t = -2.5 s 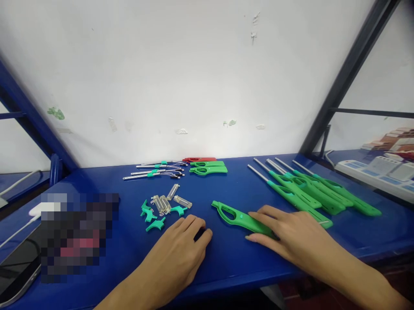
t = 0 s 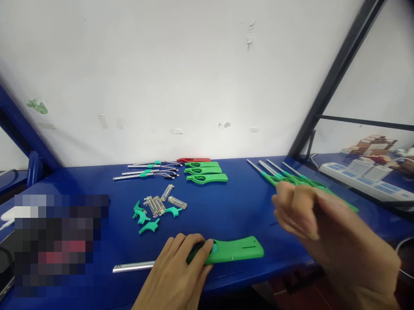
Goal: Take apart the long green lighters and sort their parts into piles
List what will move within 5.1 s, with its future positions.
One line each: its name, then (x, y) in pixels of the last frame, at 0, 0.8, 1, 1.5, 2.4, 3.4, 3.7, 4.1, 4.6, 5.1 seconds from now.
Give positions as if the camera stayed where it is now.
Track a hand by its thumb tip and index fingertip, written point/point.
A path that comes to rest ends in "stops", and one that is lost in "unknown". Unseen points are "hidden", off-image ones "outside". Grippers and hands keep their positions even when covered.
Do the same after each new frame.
long green lighter: (210, 252) (209, 246) (207, 244) (205, 242) stops
small red and blue screwdriver: (288, 232) (257, 222) (254, 220) (259, 207) (255, 204) (261, 203) (255, 198) stops
left hand: (199, 259)/(214, 242) (197, 255)/(213, 234) (197, 253)/(211, 233) (195, 250)/(204, 221) (196, 249)/(207, 221) (196, 250)/(206, 225) stops
right hand: (309, 187)/(307, 236) (271, 176)/(277, 207) (270, 173)/(276, 201) (248, 194)/(244, 194) (254, 195)/(247, 192) (260, 193)/(253, 193) (253, 184)/(245, 184) (254, 188)/(253, 182) (255, 191)/(248, 186) (256, 190)/(251, 187)

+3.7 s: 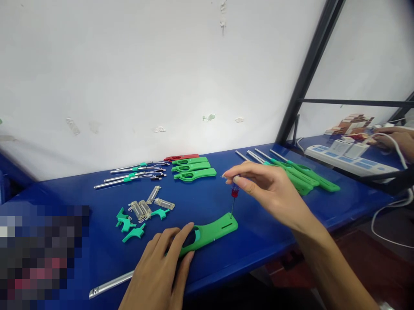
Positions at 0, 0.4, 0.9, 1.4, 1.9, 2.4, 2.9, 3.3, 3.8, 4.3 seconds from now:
right hand: (233, 178)/(224, 179) (234, 183)/(232, 176) (235, 185)/(228, 181) (236, 184)/(230, 182) (233, 191)/(234, 188) (236, 190)/(233, 185) (234, 184)/(228, 179) (234, 189)/(228, 180) (234, 187)/(230, 178) (233, 191)/(227, 180)

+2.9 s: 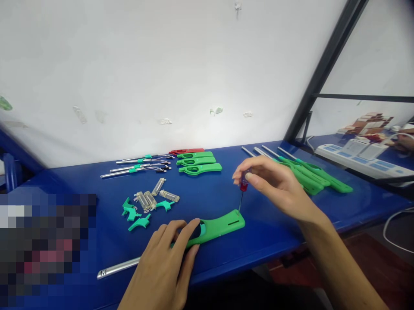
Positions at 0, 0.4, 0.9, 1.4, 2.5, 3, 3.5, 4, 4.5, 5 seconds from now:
long green lighter: (200, 232) (200, 232) (200, 232) (200, 232) (200, 232) (200, 232) (200, 232) (201, 234) (201, 234) (205, 241)
small red and blue screwdriver: (243, 187) (244, 187) (244, 187) (244, 187) (260, 188) (253, 201) (248, 189) (246, 199) (243, 210) (240, 223)
tiny screw: hidden hidden hidden hidden (238, 213) (236, 213) (230, 202) (152, 198) (153, 199) hidden
left hand: (190, 244)/(201, 220) (190, 245)/(200, 221) (190, 245)/(201, 221) (189, 245)/(200, 221) (190, 244)/(200, 220) (191, 245)/(201, 222) (191, 247)/(200, 221) (191, 247)/(200, 221) (191, 247)/(200, 221) (190, 254)/(195, 227)
right hand: (244, 179)/(238, 173) (244, 183)/(239, 174) (245, 182)/(240, 172) (243, 186)/(237, 174) (241, 203)/(237, 196) (235, 211)/(239, 218) (227, 196)/(231, 202) (153, 196)/(154, 192) (155, 195)/(158, 196) (223, 272)/(207, 235)

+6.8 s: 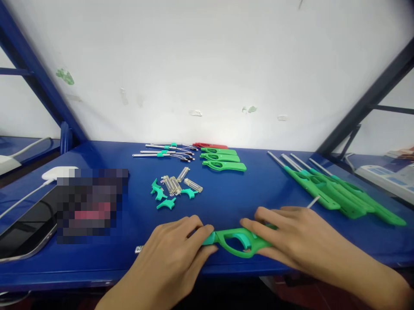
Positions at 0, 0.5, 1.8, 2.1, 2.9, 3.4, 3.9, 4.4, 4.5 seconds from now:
small red and blue screwdriver: (311, 205) (301, 210) (282, 214) (280, 214) (308, 235) (304, 246) (300, 252) stops
green casing half: hidden hidden (236, 234) (236, 235) (268, 201) stops
teal plastic trigger: hidden hidden hidden hidden (236, 236) (236, 236) (234, 236) (197, 209) (196, 209)
left hand: (213, 243)/(217, 234) (207, 235)/(216, 234) (195, 234)/(209, 235) (196, 234)/(210, 235) (218, 230)/(230, 235) (217, 230)/(225, 241) (219, 229)/(225, 236) (190, 201)/(193, 204) (193, 203)/(197, 203)
right hand: (255, 247)/(243, 224) (247, 256)/(241, 228) (225, 242)/(229, 234) (228, 239)/(231, 232) (269, 221)/(259, 219) (266, 237)/(256, 230) stops

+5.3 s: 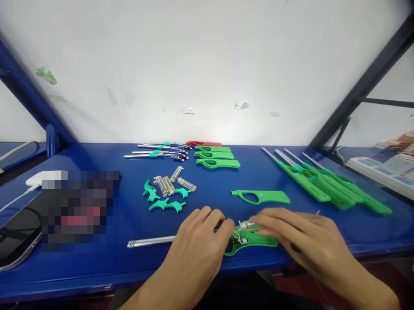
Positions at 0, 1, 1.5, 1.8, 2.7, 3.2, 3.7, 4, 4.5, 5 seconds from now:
long green lighter: (234, 241) (225, 240) (217, 241) stops
small red and blue screwdriver: (296, 246) (289, 245) (278, 240) (284, 241) (288, 251) (290, 251) (290, 250) (287, 254) (279, 242) (286, 241)
clear fuel tank: (250, 226) (239, 224) (224, 222) (227, 223) (224, 222) (226, 224) (229, 225) (229, 229) (227, 228) (227, 226)
left hand: (222, 228)/(231, 231) (215, 221)/(223, 224) (205, 219)/(217, 221) (206, 223)/(217, 221) (203, 227)/(217, 227) (204, 221)/(218, 222) (200, 226)/(220, 230) (201, 224)/(221, 230) (195, 227)/(215, 222) (204, 225)/(215, 226)
right hand: (266, 229)/(253, 222) (249, 229)/(237, 220) (239, 224)/(228, 219) (241, 224)/(232, 220) (241, 225)/(228, 225) (240, 226)/(229, 222) (238, 227)/(230, 222) (236, 233)/(225, 224) (230, 231)/(220, 226) (234, 227)/(227, 226)

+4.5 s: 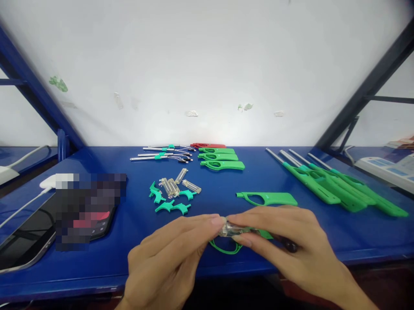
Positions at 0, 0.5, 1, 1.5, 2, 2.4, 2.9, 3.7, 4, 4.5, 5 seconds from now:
small red and blue screwdriver: (289, 245) (296, 244) (300, 250) (294, 246) (297, 240) (297, 244) (299, 245) (284, 244) (290, 242) (297, 245) (301, 245)
clear fuel tank: (235, 230) (236, 229) (233, 230) (235, 230) (238, 232) (239, 232) (238, 230) (236, 234) (242, 235) (247, 248) (249, 240)
left hand: (203, 229)/(223, 224) (211, 227)/(223, 228) (216, 228)/(229, 233) (219, 227)/(227, 232) (217, 229)/(233, 229) (211, 228)/(232, 229) (217, 227)/(228, 227) (214, 229)/(225, 232) (217, 232)/(229, 238) (234, 249)/(234, 267) (217, 249)/(234, 256)
right hand: (238, 233)/(228, 229) (242, 229)/(235, 228) (244, 230)/(237, 230) (241, 228)/(235, 224) (239, 236)/(236, 228) (237, 236)/(235, 228) (240, 234)/(235, 228) (240, 230)/(224, 233) (245, 223)/(237, 245) (247, 225)/(239, 248) (251, 221)/(244, 240)

